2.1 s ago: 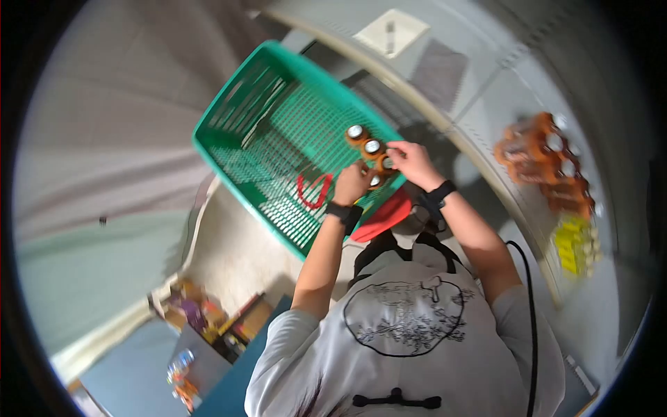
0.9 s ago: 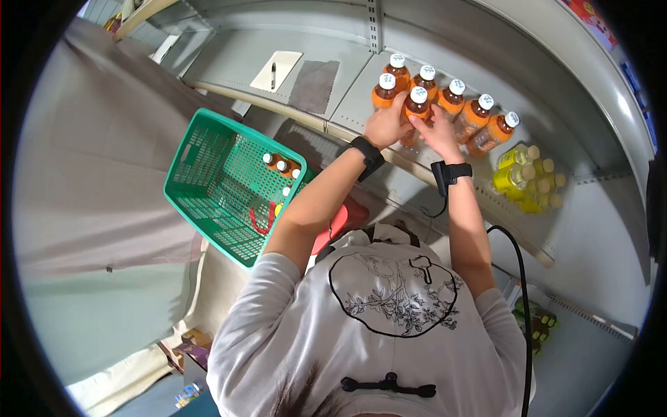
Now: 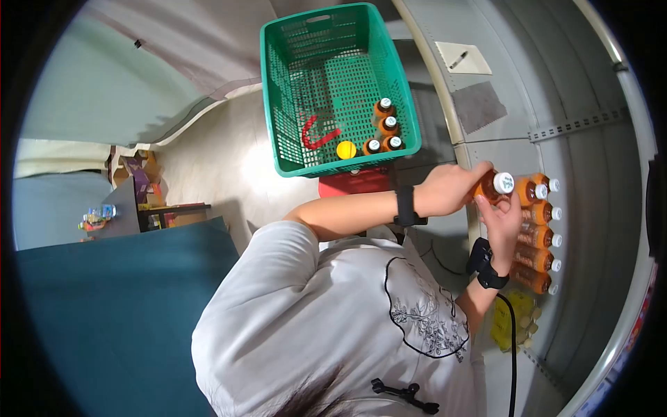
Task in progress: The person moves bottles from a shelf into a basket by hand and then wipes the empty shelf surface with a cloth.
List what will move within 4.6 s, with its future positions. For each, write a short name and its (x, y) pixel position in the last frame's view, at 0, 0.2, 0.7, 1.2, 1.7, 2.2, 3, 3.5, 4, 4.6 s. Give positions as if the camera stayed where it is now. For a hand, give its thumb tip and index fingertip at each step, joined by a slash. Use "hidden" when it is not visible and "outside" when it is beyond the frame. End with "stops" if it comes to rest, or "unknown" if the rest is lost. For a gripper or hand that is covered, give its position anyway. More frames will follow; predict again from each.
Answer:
orange drink bottle with white cap: (490, 186) (444, 147) (379, 112) (369, 113) (372, 131) (372, 136) (369, 127) stops
left hand: (473, 198)/(488, 168) (425, 159)/(432, 126) (362, 119)/(363, 88) (357, 118)/(356, 94) (360, 129)/(365, 114) (367, 132)/(370, 120) (371, 134)/(363, 114) (381, 128)/(376, 115) (459, 178)/(459, 168) (512, 193)/(530, 172)
right hand: (482, 197)/(496, 184) (436, 157)/(454, 144) (369, 116)/(386, 103) (360, 115)/(371, 109) (363, 130)/(371, 129) (367, 136)/(374, 141) (385, 118)/(387, 123) (417, 130)/(417, 129) (499, 190)/(496, 184) (520, 218)/(524, 213)

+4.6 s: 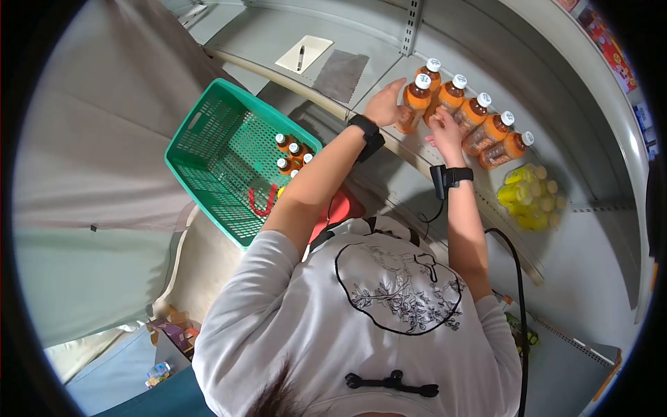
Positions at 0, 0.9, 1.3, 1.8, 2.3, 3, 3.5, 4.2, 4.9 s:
orange drink bottle with white cap: (414, 104) (420, 106) (401, 95) (334, 109) (283, 120) (247, 162) (258, 166) (277, 158) (274, 156)
left hand: (405, 107)/(402, 77) (411, 117)/(410, 92) (394, 112)/(382, 83) (330, 130)/(308, 103) (277, 145)/(257, 123) (241, 172)/(228, 163) (250, 173)/(241, 163) (270, 166)/(262, 155) (272, 164)/(263, 153)
right hand: (431, 117)/(436, 110) (410, 111)/(421, 109) (396, 106)/(403, 94) (329, 122)/(334, 103) (278, 134)/(285, 114) (238, 170)/(243, 155) (253, 172)/(258, 157) (270, 162)/(278, 153) (272, 159)/(279, 154)

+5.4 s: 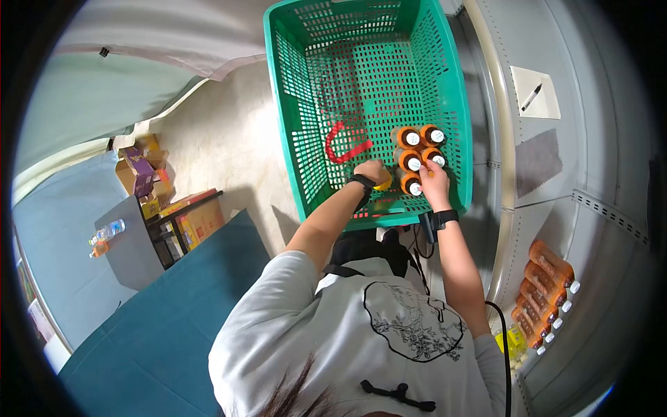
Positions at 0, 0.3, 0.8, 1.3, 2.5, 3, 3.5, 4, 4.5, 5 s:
orange drink bottle with white cap: (528, 334) (528, 334) (528, 334) (528, 334) (528, 334) (528, 334) (528, 334) (533, 337) (534, 334) (526, 349)
small jar with yellow lid: (382, 181) (383, 179) (356, 173) (332, 142) hidden hidden hidden hidden hidden hidden
left hand: (388, 175)/(379, 160) (389, 193)/(382, 170) (363, 183)/(361, 169) (342, 156)/(336, 140) (341, 193)/(343, 182) (394, 188)/(388, 170) (507, 292)/(512, 277) (527, 353)/(543, 350) (529, 344)/(539, 332) (519, 356)/(528, 349)
right hand: (421, 166)/(426, 162) (425, 174)/(429, 169) (431, 176)/(434, 171) (432, 180)/(435, 177) (430, 180)/(432, 176) (472, 204)/(472, 196) (531, 295)/(532, 288) (528, 342)/(531, 346) (535, 345)/(537, 342) (526, 359)/(532, 354)

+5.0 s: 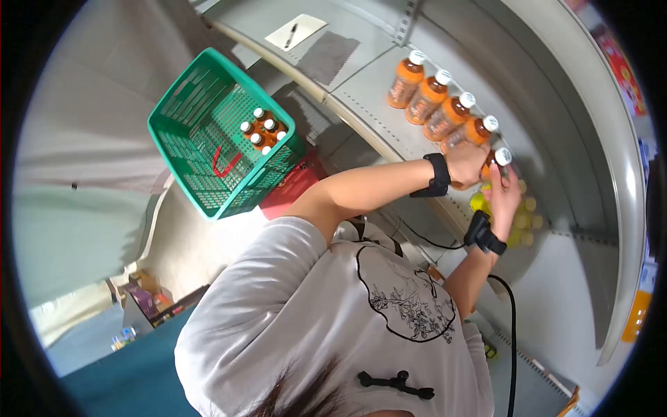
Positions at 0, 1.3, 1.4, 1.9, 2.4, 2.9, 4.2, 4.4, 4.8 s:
orange drink bottle with white cap: (494, 167) (213, 112) (210, 110) (228, 110) (247, 123) (248, 122) (241, 120) stops
left hand: (481, 174)/(480, 156) (206, 123)/(195, 111) (203, 118)/(193, 106) (222, 115)/(214, 105) (241, 126)/(234, 115) (241, 125)/(235, 115) (366, 112)/(364, 107) (425, 133)/(431, 119) (473, 140)/(477, 118)
right hand: (493, 166)/(505, 162) (200, 120)/(207, 104) (198, 116)/(205, 101) (219, 113)/(224, 102) (240, 123)/(243, 112) (243, 123)/(247, 112) (428, 121)/(441, 117) (472, 147)/(483, 148) (481, 138)/(495, 133)

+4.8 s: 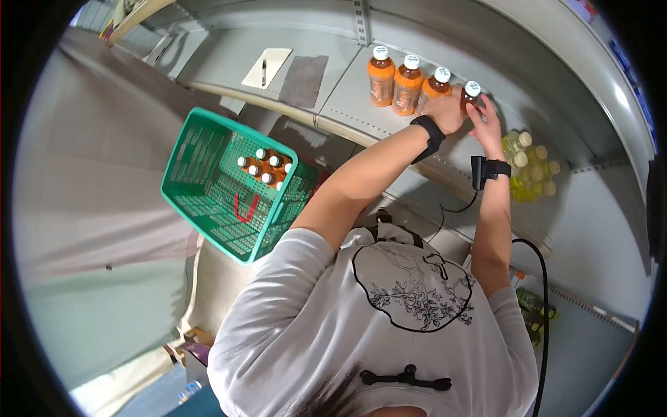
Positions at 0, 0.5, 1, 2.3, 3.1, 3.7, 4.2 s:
orange drink bottle with white cap: (468, 99) (475, 115) (414, 126) (245, 141) (264, 150) (251, 149) hidden
left hand: (462, 111)/(458, 87) (466, 122)/(464, 104) (402, 148)/(393, 124) (231, 148)/(224, 139) (249, 151)/(250, 144) (242, 145)/(241, 139) (270, 135)/(268, 132)
right hand: (468, 106)/(481, 96) (465, 120)/(478, 109) (400, 135)/(413, 120) (230, 145)/(234, 134) (253, 153)/(257, 143) (246, 145)/(248, 141) (283, 121)/(287, 115)

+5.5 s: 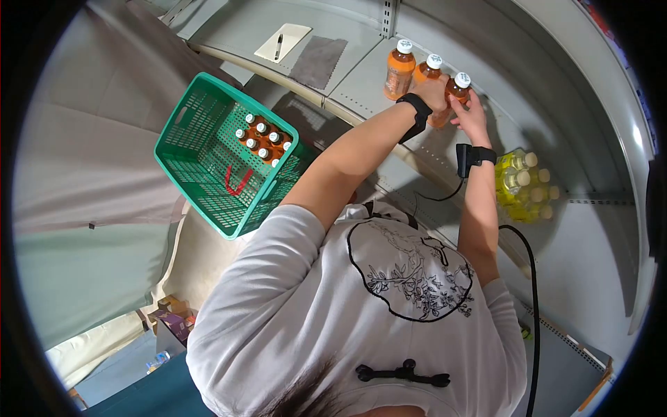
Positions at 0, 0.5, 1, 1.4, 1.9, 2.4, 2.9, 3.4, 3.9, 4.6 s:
orange drink bottle with white cap: (455, 95) (456, 100) (416, 95) (326, 103) (227, 147) (238, 171) (264, 180) (276, 182) (268, 178) hidden
left hand: (443, 105)/(444, 81) (445, 107)/(445, 86) (408, 110)/(404, 82) (320, 124)/(306, 97) (228, 159)/(211, 148) (236, 180)/(223, 169) (259, 186)/(252, 174) (269, 187)/(266, 173) (265, 181)/(267, 172) (289, 132)/(290, 128)
right hand: (450, 96)/(469, 90) (449, 106)/(461, 97) (411, 101)/(426, 91) (321, 114)/(326, 91) (222, 161)/(216, 137) (232, 179)/(228, 163) (257, 185)/(255, 170) (271, 186)/(272, 175) (262, 170)/(263, 166) (364, 102)/(365, 101)

